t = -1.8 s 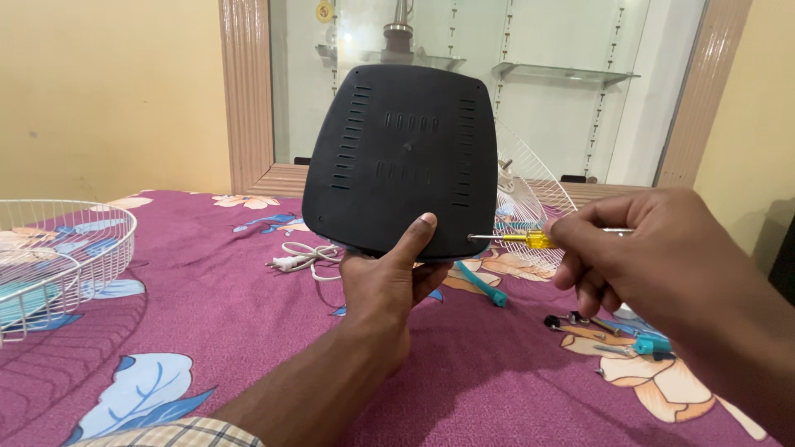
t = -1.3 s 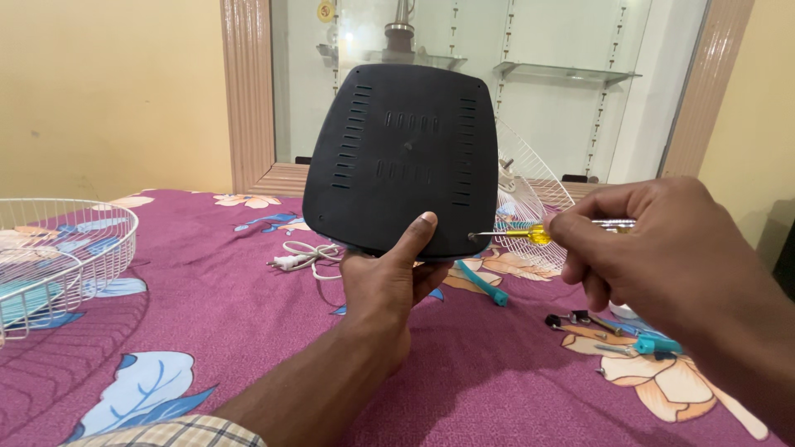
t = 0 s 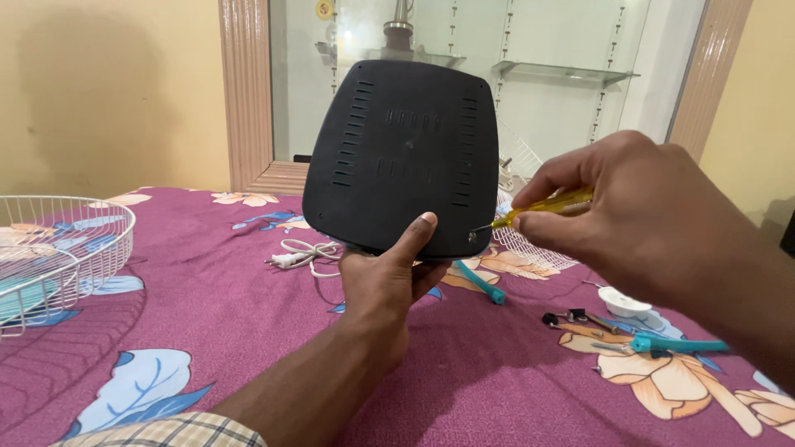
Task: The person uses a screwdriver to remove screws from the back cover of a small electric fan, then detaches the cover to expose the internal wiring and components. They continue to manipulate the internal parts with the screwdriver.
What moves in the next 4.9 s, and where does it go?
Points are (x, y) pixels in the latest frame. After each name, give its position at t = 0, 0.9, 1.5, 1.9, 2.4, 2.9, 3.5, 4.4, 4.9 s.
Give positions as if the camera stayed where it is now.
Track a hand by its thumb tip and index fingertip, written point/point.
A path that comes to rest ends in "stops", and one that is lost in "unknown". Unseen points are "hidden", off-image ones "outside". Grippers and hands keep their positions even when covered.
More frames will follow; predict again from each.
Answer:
yellow screwdriver: (532, 212) (562, 204) (552, 343) (526, 339) stops
left hand: (432, 218)/(415, 227) (430, 219)/(421, 230) (430, 218)/(418, 230) (428, 221)/(418, 232) (431, 223)/(418, 236) (429, 222)/(422, 235) (428, 228)/(425, 239) stops
right hand: (528, 226)/(536, 218) (564, 207)/(567, 205) (560, 351)/(559, 342) (528, 270)/(528, 265) (451, 229)/(493, 257) (466, 240)/(480, 247) (473, 247)/(466, 251) (475, 247)/(459, 240) (467, 255)/(467, 228)

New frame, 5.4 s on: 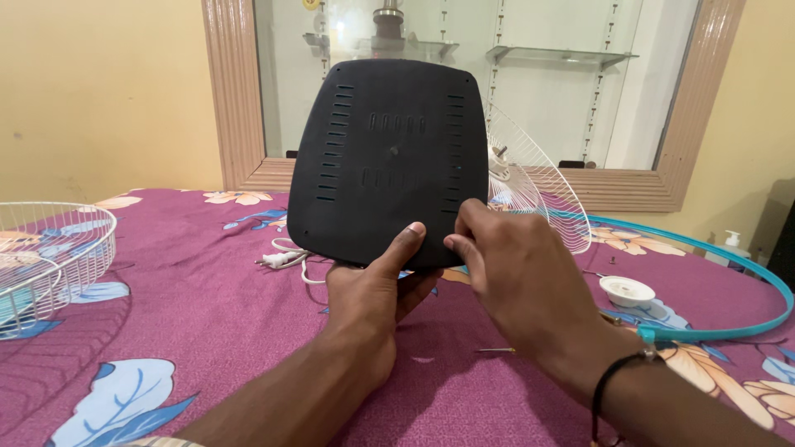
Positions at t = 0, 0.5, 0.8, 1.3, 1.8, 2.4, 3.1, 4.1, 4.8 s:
black plastic base cover: (390, 163) (386, 164) (388, 165) (381, 172) (380, 195) (370, 209) stops
table fan with teal base: (503, 176) (501, 174) (502, 173) (496, 168) (484, 168) (471, 165) stops
small metal screw: hidden hidden hidden (483, 248) (467, 258) (472, 258) (581, 258) (564, 315) hidden
left hand: (419, 228)/(417, 243) (415, 229)/(415, 245) (417, 225)/(414, 243) (413, 225)/(405, 238) (422, 245)/(452, 279) (410, 259)/(469, 290) (509, 276)/(512, 297) (520, 309)/(525, 289) (530, 292)/(535, 248)
right hand: (449, 237)/(469, 244) (464, 252)/(451, 242) (466, 242)/(461, 236) (485, 235)/(488, 251) (473, 240)/(470, 259) (478, 250)/(475, 264) (588, 257)/(583, 256) (569, 313)/(574, 289) (548, 273)/(545, 282)

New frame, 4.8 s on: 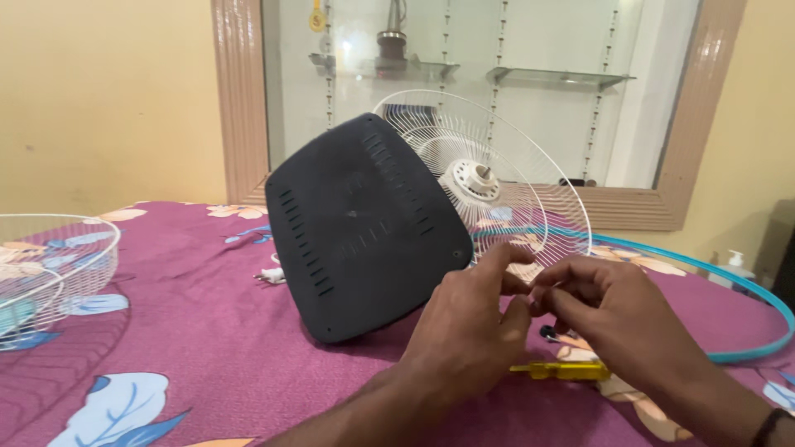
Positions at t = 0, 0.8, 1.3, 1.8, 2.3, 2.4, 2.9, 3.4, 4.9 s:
black plastic base cover: (364, 227) (361, 223) (399, 229) (411, 230) (411, 233) (412, 230) (411, 232) (413, 232) (455, 258)
table fan with teal base: (470, 184) (448, 171) (482, 184) (508, 197) (510, 199) (510, 199) (507, 160) (506, 161) (326, 232)
left hand: (520, 304)/(525, 260) (280, 230)/(262, 236) (312, 218)/(297, 211) (338, 216)/(312, 198) (339, 211)/(313, 207) (336, 208)/(309, 207) (353, 207)/(318, 191) (358, 207)/(320, 189) (290, 219)/(296, 223)
right hand: (540, 285)/(537, 293) (441, 222)/(448, 194) (477, 244)/(494, 228) (490, 257)/(511, 248) (492, 263)/(515, 259) (492, 261)/(517, 256) (458, 238)/(494, 152) (456, 197)/(504, 168) (541, 238)/(531, 258)

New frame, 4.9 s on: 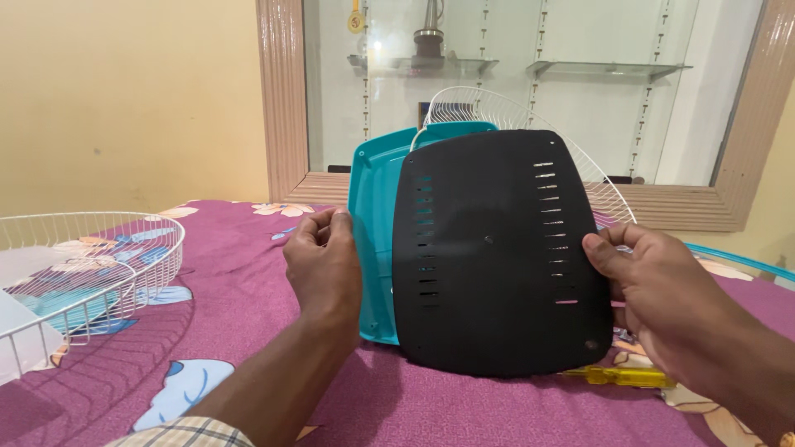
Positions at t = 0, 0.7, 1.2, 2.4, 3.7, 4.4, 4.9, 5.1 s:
black plastic base cover: (499, 253) (528, 210) (489, 210) (311, 235) (768, 233) outside outside outside
table fan with teal base: (379, 223) (472, 227) stops
left hand: (341, 213)/(346, 217) (403, 187)/(392, 174) (409, 189)/(420, 193) (247, 220)/(255, 232) (604, 172)/(583, 146) (705, 311)/(698, 281) (682, 311)/(652, 284) (694, 304)/(659, 272)
right hand: (589, 235)/(577, 255) (636, 219)/(608, 225) (598, 219)/(564, 232) (424, 248)/(426, 238) outside outside outside outside

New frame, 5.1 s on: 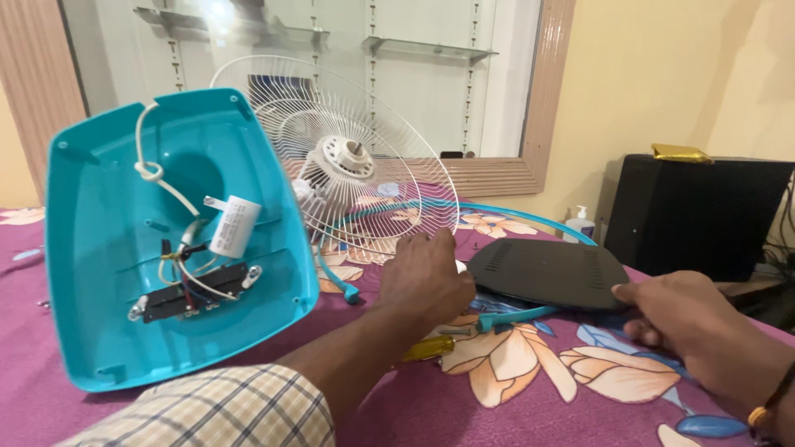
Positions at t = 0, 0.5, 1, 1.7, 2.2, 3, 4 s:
black plastic base cover: (547, 274) (476, 297) stops
yellow screwdriver: (426, 349) (426, 349) (426, 349) (389, 308) (371, 239) (318, 224) (320, 228)
table fan with teal base: (180, 238) (180, 238) (180, 238) (185, 241) (195, 244) (222, 236) (225, 236)
left hand: (466, 277)/(445, 251) (405, 172)/(401, 153) (202, 162)/(186, 119) (102, 185)/(125, 198) (147, 222)/(163, 225) (215, 225)/(169, 184) (217, 221)/(170, 182)
right hand: (618, 291)/(631, 308) (486, 270)/(489, 268) (378, 336)/(386, 316) (396, 318)/(399, 308) (385, 254)/(392, 257) (310, 224)/(317, 217) (329, 212)/(325, 231)

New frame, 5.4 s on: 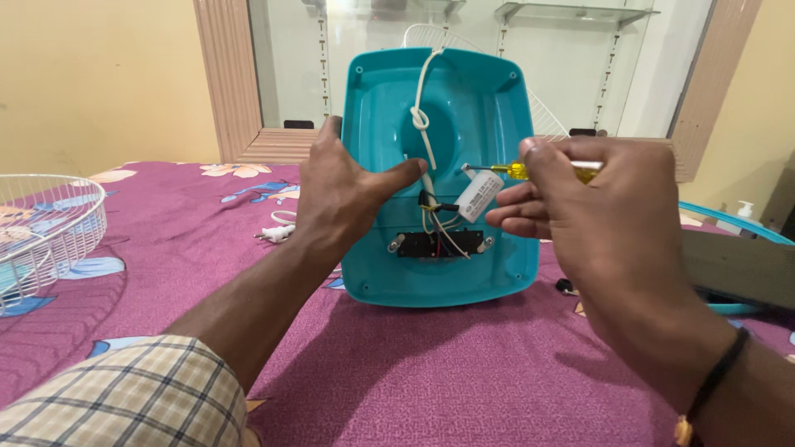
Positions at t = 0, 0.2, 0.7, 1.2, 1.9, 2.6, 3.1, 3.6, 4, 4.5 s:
yellow screwdriver: (528, 170) (520, 161) (522, 196) (531, 150) (536, 167) (534, 174) (539, 169) (529, 168) (531, 162) (518, 162)
left hand: (423, 170)/(371, 134) (422, 170)/(370, 137) (425, 169)/(372, 135) (419, 162)/(360, 132) (414, 164)/(355, 138) (414, 165)/(355, 138) (417, 171)/(359, 135) stops
right hand: (533, 142)/(524, 154) (513, 131)/(509, 149) (486, 208)/(449, 186) (517, 154)/(506, 134) (544, 150)/(524, 162) (520, 175)/(512, 165) (522, 167)/(517, 159) (509, 159)/(502, 164) (503, 163)/(496, 157) (501, 186)/(490, 163)

